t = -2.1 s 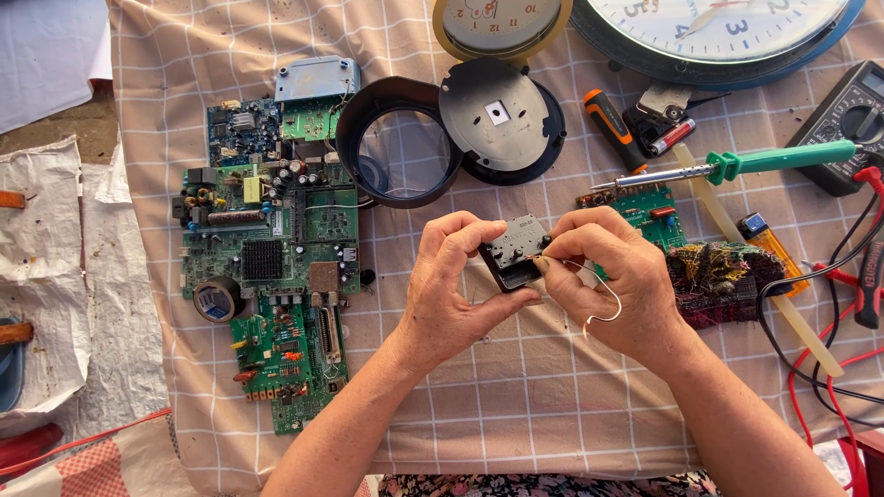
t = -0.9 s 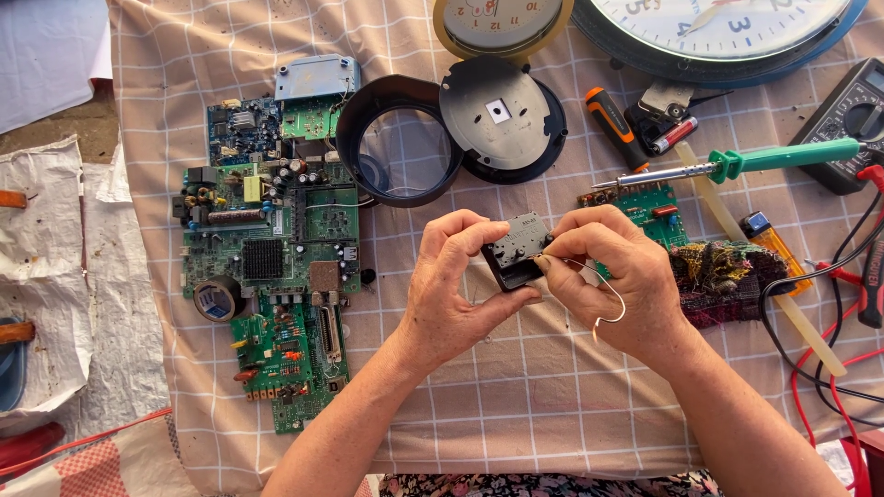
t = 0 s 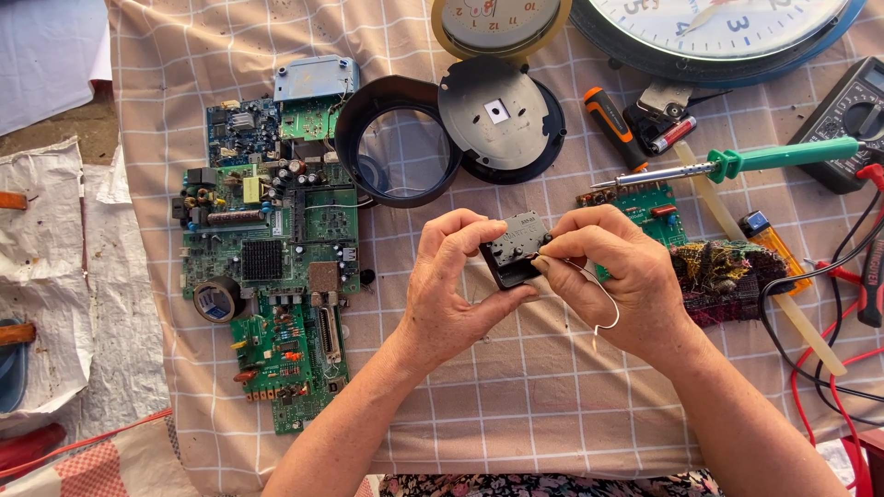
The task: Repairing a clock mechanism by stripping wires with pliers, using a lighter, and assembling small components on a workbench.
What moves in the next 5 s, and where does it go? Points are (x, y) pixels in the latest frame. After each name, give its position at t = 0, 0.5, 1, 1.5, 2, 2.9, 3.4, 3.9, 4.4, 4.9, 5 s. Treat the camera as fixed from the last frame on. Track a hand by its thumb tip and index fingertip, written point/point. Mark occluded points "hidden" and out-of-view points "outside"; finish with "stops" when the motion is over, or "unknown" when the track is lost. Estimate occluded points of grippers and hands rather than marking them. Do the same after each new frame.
black square clock movement: (517, 250) (516, 247) (496, 226) stops
thin white wire: (609, 295) (613, 291) (610, 280) (592, 290) (588, 295) (584, 312) (611, 283) (617, 276) (604, 231) (584, 236) (575, 243)
left hand: (533, 289)/(499, 225) (533, 285)/(499, 222) (502, 256)/(479, 216) (511, 259)/(512, 244) (500, 267)/(508, 264) (504, 275)/(510, 275) (507, 274)/(514, 273) (522, 274)/(518, 246) (495, 256)/(497, 254) (503, 265)/(504, 249) (506, 264)/(510, 251)
right hand: (546, 255)/(551, 257) (545, 253)/(548, 250) (548, 244)/(546, 236) (530, 255)/(528, 247) (528, 259)/(521, 255) (522, 270)/(518, 270) (527, 274)/(522, 272) (527, 272)/(522, 267) (542, 250)/(538, 246) (531, 252)/(526, 248) (528, 261)/(522, 255)

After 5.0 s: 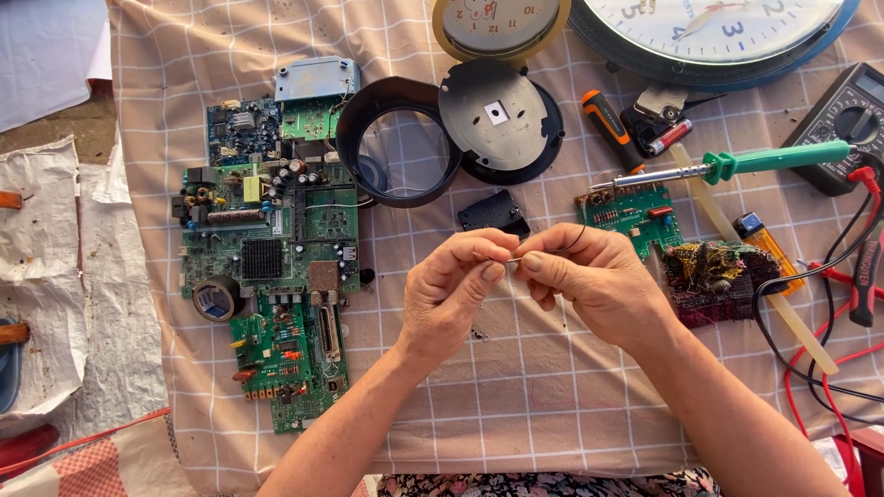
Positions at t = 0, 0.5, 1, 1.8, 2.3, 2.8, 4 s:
thin white wire: (573, 243) (488, 245) (482, 247) (481, 276) (473, 286) (478, 289) (410, 244)
left hand: (505, 264)/(509, 251) (519, 281)/(522, 267) (521, 283)/(523, 272) (519, 273)/(518, 264) (516, 273)/(517, 266) (516, 275)/(518, 273) (460, 260)/(472, 253)
right hand: (527, 261)/(521, 255) (541, 260)/(536, 242) (533, 271)/(514, 267) (533, 265)/(517, 258) (549, 261)/(530, 245) (536, 271)/(522, 264) (787, 228)/(778, 209)

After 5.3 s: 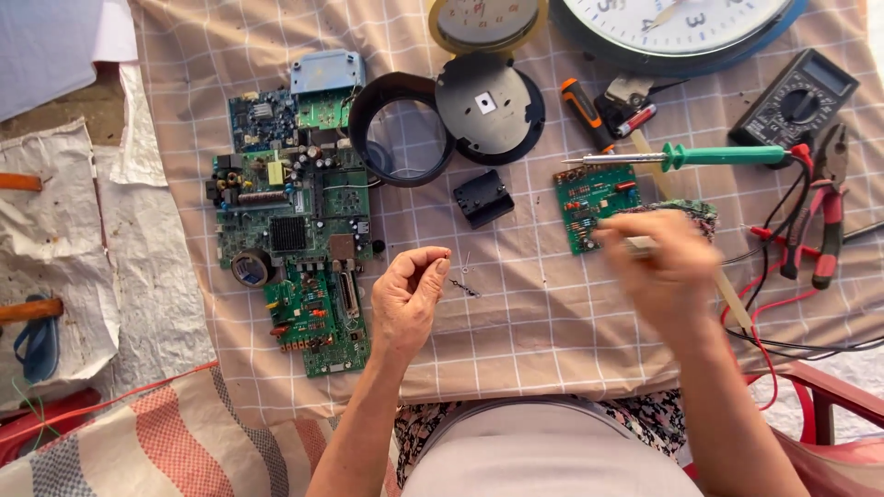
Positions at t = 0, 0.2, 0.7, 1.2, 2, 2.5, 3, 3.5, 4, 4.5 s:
black square clock movement: (483, 199) (482, 197) (529, 214) stops
thin white wire: (447, 260) (446, 258) (433, 187) (454, 214) (495, 264) (501, 256) (498, 255) (510, 261) (511, 259) (493, 271)
orange lighter: (639, 247) (509, 233) (536, 253) (560, 251) (547, 254) (538, 271) (533, 271) (578, 241) (556, 260) (563, 247)
left hand: (444, 266)/(446, 254) (444, 263)/(446, 259) (431, 191)/(429, 188) (441, 221)/(447, 217) (498, 272)/(501, 275) (501, 260)/(502, 260) (497, 258)/(501, 261) (501, 261)/(504, 262) (507, 267)/(509, 265) (508, 265)/(512, 259)
right hand: (603, 233)/(609, 229) (515, 231)/(498, 207) (543, 252)/(530, 237) (534, 252)/(534, 234) (509, 261)/(501, 269) (513, 254)/(505, 244) (509, 251)/(497, 246) (539, 234)/(528, 237) (526, 256)/(518, 246) (522, 254)/(523, 238)

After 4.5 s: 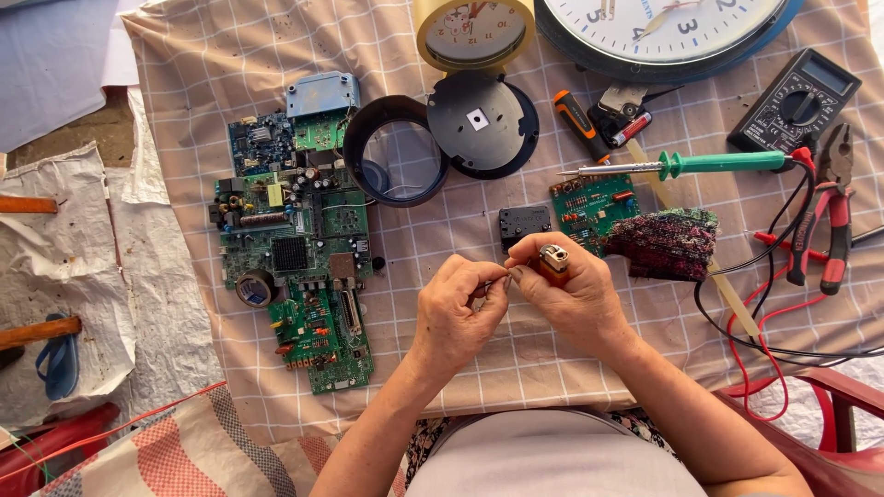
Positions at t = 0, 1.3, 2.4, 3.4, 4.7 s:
thin white wire: (486, 286) (503, 265) (499, 287) (513, 284) (452, 285)
orange lighter: (552, 262) (552, 276) (556, 297) (543, 291) (693, 242)
left hand: (501, 279)/(505, 274) (502, 275)/(503, 270) (512, 286)/(512, 284) (515, 286)/(515, 284) (465, 282)/(470, 279)
right hand: (515, 268)/(514, 253) (533, 286)/(521, 254) (559, 252)/(536, 303) (542, 248)/(520, 301) (692, 244)/(688, 215)

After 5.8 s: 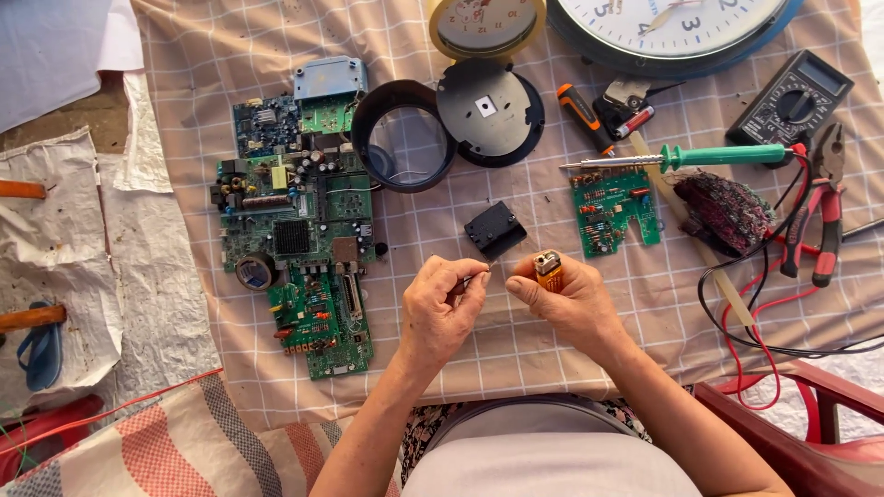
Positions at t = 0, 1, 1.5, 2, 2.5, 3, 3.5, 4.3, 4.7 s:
thin white wire: (471, 277) (498, 265) (509, 270) (512, 270) (512, 271) (512, 271) (513, 270) (514, 274) (476, 274)
orange lighter: (548, 272) (543, 280) (542, 285) (538, 282) (537, 284) (538, 284) (569, 256) (571, 265) (629, 264)
left hand: (482, 276)/(485, 270) (488, 269)/(491, 270) (502, 272)/(503, 273) (506, 272)/(507, 273) (506, 274)/(507, 275) (505, 274)/(506, 275) (507, 274)/(506, 275) (512, 276)/(514, 277) (478, 274)/(480, 275)
right hand: (508, 284)/(514, 276) (554, 245)/(530, 293) (538, 241)/(528, 300) (536, 240)/(525, 299) (536, 241)/(523, 301) (538, 240)/(524, 300) (532, 263)/(525, 251) (515, 275)/(516, 267) (560, 265)/(560, 258)

